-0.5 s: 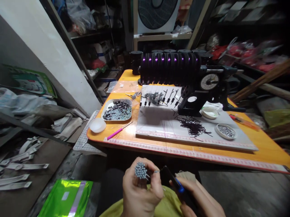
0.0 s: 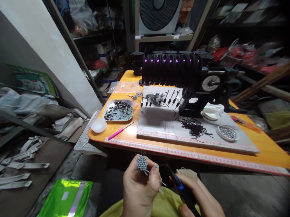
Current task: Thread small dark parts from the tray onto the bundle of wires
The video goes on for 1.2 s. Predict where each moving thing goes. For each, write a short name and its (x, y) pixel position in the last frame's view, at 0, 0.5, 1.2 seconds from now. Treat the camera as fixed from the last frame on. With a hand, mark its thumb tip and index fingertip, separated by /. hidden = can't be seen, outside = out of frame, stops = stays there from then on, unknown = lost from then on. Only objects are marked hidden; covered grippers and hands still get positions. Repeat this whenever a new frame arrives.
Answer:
bundle of gray wires: (142, 163) (143, 155) (141, 156)
blue and black pliers: hidden (177, 182) (171, 177)
left hand: (158, 163)/(153, 171) (155, 157)/(152, 165) (154, 158)/(149, 166)

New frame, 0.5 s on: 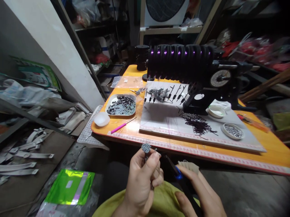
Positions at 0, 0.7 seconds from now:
blue and black pliers: (179, 177) (174, 171)
right hand: (177, 191)/(177, 169) (173, 181)/(171, 163)

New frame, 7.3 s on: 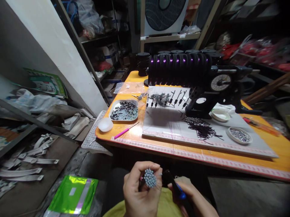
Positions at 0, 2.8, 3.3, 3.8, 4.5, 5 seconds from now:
bundle of gray wires: (150, 178) (141, 168) (145, 157) (156, 163) (119, 159) (94, 157)
left hand: (159, 168)/(158, 171) (149, 161)/(150, 167) (151, 157)/(156, 163) (162, 161)/(164, 169) (157, 178)/(153, 165) (108, 147)/(116, 141)

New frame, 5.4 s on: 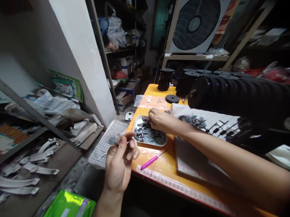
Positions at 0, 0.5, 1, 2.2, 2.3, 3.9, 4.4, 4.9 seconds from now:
bundle of gray wires: (113, 140) (133, 128) (141, 132) (166, 146) (170, 148) hidden (188, 152) (188, 155)
small black part on a wire: hidden hidden (165, 149) (186, 156) (191, 159) hidden (197, 157) (207, 166)
left hand: (126, 136)/(135, 136) (152, 123)/(151, 123) (161, 132)/(159, 134) (188, 146)/(181, 149) (189, 147)/(181, 151) unknown
right hand: (147, 124)/(146, 119) (151, 132)/(152, 130) (170, 145)/(171, 156) (210, 172)/(209, 184) (216, 178)/(216, 192) unknown

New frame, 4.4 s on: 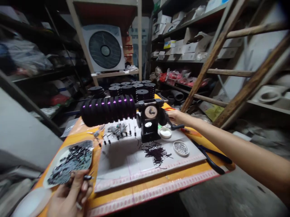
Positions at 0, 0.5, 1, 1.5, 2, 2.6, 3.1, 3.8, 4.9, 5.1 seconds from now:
bundle of gray wires: (72, 180) (71, 184) (73, 200) (40, 211) (75, 203) (58, 186) (79, 159) (69, 167) (89, 210) (94, 210)
small black part on a wire: (87, 177) (94, 181) (99, 194) (80, 197) (102, 196) (85, 184) (90, 168) (97, 174) (91, 178) (91, 178)
left hand: (89, 172)/(88, 174) (86, 174)/(91, 177) (85, 190)/(94, 193) (72, 195)/(80, 196) (88, 192)/(92, 202) (76, 176)/(79, 181) (88, 163)/(85, 171) (77, 164)/(72, 170) (102, 209)/(107, 208) (108, 212)/(113, 204)
right hand: (163, 119)/(160, 117) (164, 151)/(160, 155) (106, 203)/(113, 215) (116, 210)/outside (106, 210)/outside outside unknown

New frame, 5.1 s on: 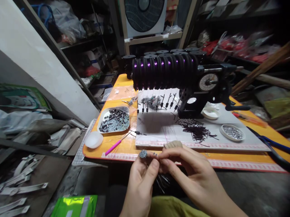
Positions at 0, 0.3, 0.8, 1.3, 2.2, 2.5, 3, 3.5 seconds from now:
bundle of gray wires: (144, 155) (138, 158) (141, 163) (138, 164) (146, 177) (142, 167) (136, 162) (136, 162)
left hand: (158, 160)/(160, 156) (155, 159)/(154, 160) (160, 163)/(156, 165) (152, 163)/(152, 164) (156, 167)/(158, 172) (156, 164)/(155, 166) (151, 162)/(152, 163) (151, 163)/(151, 159)
right hand: (165, 162)/(160, 161) (167, 161)/(163, 158) (163, 160)/(161, 164) (163, 162)/(162, 167) (166, 165)/(165, 171) (167, 169)/(167, 173) (168, 168)/(165, 170) (173, 165)/(170, 165)

